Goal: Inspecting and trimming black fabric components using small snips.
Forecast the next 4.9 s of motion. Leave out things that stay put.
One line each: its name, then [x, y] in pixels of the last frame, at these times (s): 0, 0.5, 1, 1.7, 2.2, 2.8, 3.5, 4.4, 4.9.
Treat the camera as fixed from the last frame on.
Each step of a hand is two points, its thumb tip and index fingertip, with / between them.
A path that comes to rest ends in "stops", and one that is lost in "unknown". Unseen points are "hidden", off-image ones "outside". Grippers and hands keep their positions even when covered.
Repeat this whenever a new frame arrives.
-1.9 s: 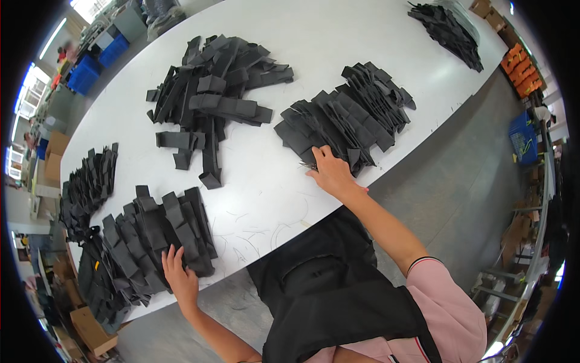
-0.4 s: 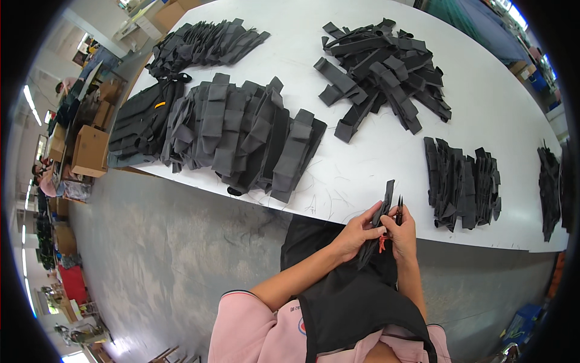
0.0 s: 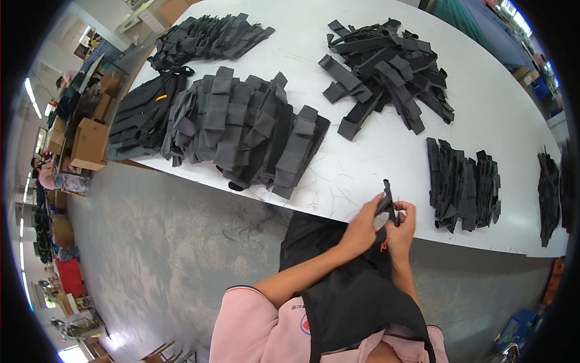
black fabric strip: [385, 213] [364, 219] [358, 233] [359, 236] [359, 237] [350, 243] [348, 247] stops
small thread snips: [397, 221] [387, 214] [382, 228] [376, 229] [379, 229] [375, 233] hidden hidden hidden
left hand: [372, 217]/[379, 193] [356, 200]/[359, 215] [355, 195]/[358, 221] [358, 199]/[357, 223] [359, 200]/[356, 223] [363, 203]/[358, 232] [364, 208]/[359, 236] [367, 211]/[360, 239] [369, 211]/[363, 240]
right hand: [390, 222]/[395, 207] [377, 226]/[373, 214] [380, 234]/[387, 219] [376, 238]/[381, 224] [376, 241]/[375, 227] [380, 239]/[376, 231] [377, 243]/[373, 237] [380, 247]/[377, 238] [379, 246]/[377, 241]

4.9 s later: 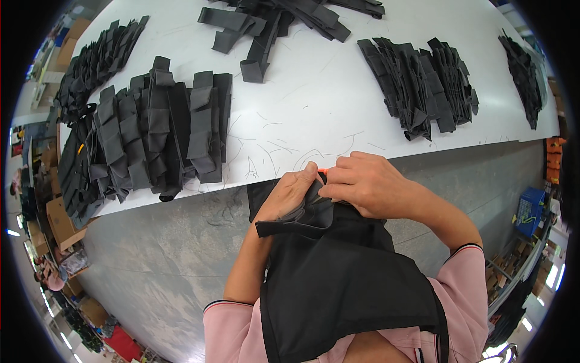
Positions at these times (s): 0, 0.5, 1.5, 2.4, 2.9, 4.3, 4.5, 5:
black fabric strip: [308, 212] [309, 212] [325, 174] [305, 149] [311, 155] [282, 148] [278, 149] [278, 151]
small thread snips: hidden hidden [346, 203] [337, 183] [339, 185] [322, 182] stops
left hand: [311, 158]/[322, 192] [315, 158]/[322, 192] [320, 164]/[320, 162] [317, 185]/[305, 156] [321, 195]/[314, 162] [277, 159]/[302, 143] [273, 162]/[300, 143] [275, 165]/[300, 144]
right hand: [339, 198]/[334, 193] [341, 196]/[335, 193] [350, 196]/[340, 189] [346, 187]/[342, 172] [350, 191]/[345, 180] [324, 190]/[323, 176] stops

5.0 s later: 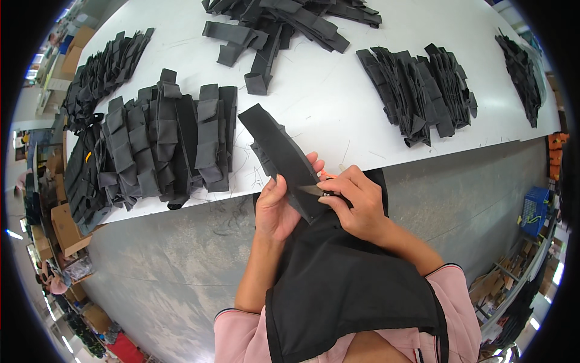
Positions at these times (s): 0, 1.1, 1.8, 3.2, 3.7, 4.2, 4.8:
black fabric strip: [282, 161] hidden hidden [296, 159] [302, 163] [305, 167] [301, 163]
small thread snips: [324, 192] [324, 206] [325, 208] [334, 181] [331, 181] [341, 192] [337, 192]
right hand: [323, 196]/[324, 185] [327, 212]/[326, 201] [327, 213]/[326, 202] [338, 185]/[335, 173] [348, 185]/[346, 176] [340, 205]/[336, 191] [342, 196]/[338, 187]

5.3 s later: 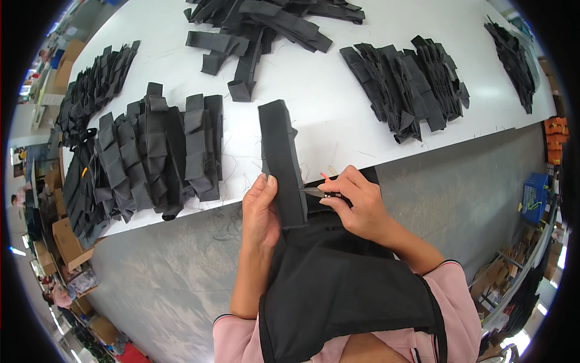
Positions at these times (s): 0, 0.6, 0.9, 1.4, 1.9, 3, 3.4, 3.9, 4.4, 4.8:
black fabric strip: [283, 163] [283, 165] [284, 167] [272, 179] [276, 177] [275, 181] [281, 181] [286, 184] [288, 186] [297, 189]
small thread snips: [326, 194] [325, 193] [324, 195] [306, 202] [295, 213] [319, 198] [315, 172] [317, 170] [327, 173] [312, 176]
left hand: [272, 175]/[286, 167] [272, 177]/[281, 169] [272, 178]/[281, 170] [276, 184]/[281, 203] [282, 178]/[288, 198] [274, 179]/[287, 169] [281, 181]/[290, 179] [290, 184]/[297, 184] [292, 185]/[298, 185] [303, 190]/[307, 184]
right hand: [328, 200]/[327, 188] [325, 200]/[325, 186] [329, 200]/[327, 189] [306, 209]/[303, 197] [297, 215]/[294, 203] [309, 208]/[308, 186] [322, 179]/[315, 162] [325, 177]/[320, 162] [326, 180]/[324, 165] [318, 181]/[312, 166]

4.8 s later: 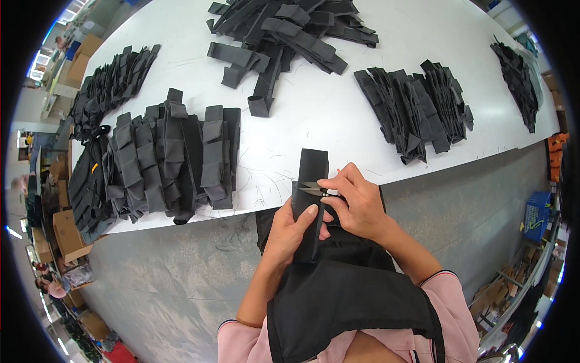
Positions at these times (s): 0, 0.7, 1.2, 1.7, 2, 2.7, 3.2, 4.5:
black fabric strip: [309, 203] [314, 205] [311, 214] [311, 214] [302, 207] [301, 204] [300, 203] [297, 179]
small thread snips: [324, 191] [332, 155] [343, 174] [330, 161] [334, 156] [320, 200] [323, 208] [331, 174]
left hand: [315, 204]/[318, 199] [314, 202]/[314, 178] [297, 177]/[320, 169] [302, 175]/[319, 164] [293, 168]/[298, 160] [285, 166]/[300, 161] [280, 165]/[309, 163] [308, 187]/[292, 161]
right hand: [329, 197]/[325, 183] [323, 161]/[326, 151] [337, 179]/[339, 164] [334, 168]/[332, 158] [336, 161]/[333, 157] [309, 208]/[318, 206] [320, 216]/[323, 197] [331, 179]/[332, 166]

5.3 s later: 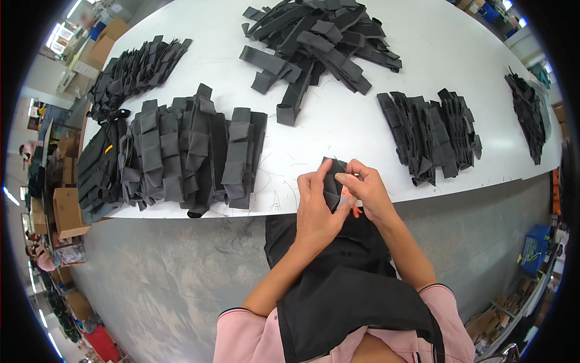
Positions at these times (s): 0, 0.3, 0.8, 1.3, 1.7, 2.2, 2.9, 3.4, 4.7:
black fabric strip: [333, 183] [329, 211] [322, 210] [324, 210] [328, 213] [325, 213] [328, 211] [329, 211] [322, 217]
small thread snips: [353, 179] [359, 175] [358, 201] [361, 201] [348, 200] [355, 200] [345, 200] [348, 201] [357, 225]
left hand: [344, 198]/[326, 163] [333, 211]/[324, 176] [329, 199]/[330, 199] [329, 203]/[332, 202] [328, 202]/[336, 206] [332, 201]/[339, 202] [339, 206]/[335, 193] [339, 208]/[336, 196] [327, 218]/[327, 214]
right hand: [338, 183]/[349, 185] [343, 181]/[348, 186] [354, 205]/[359, 193] [358, 206]/[359, 195] [348, 209]/[347, 197] [352, 208]/[352, 198] [351, 203]/[346, 192] [352, 204]/[349, 196] [349, 221]/[345, 213]

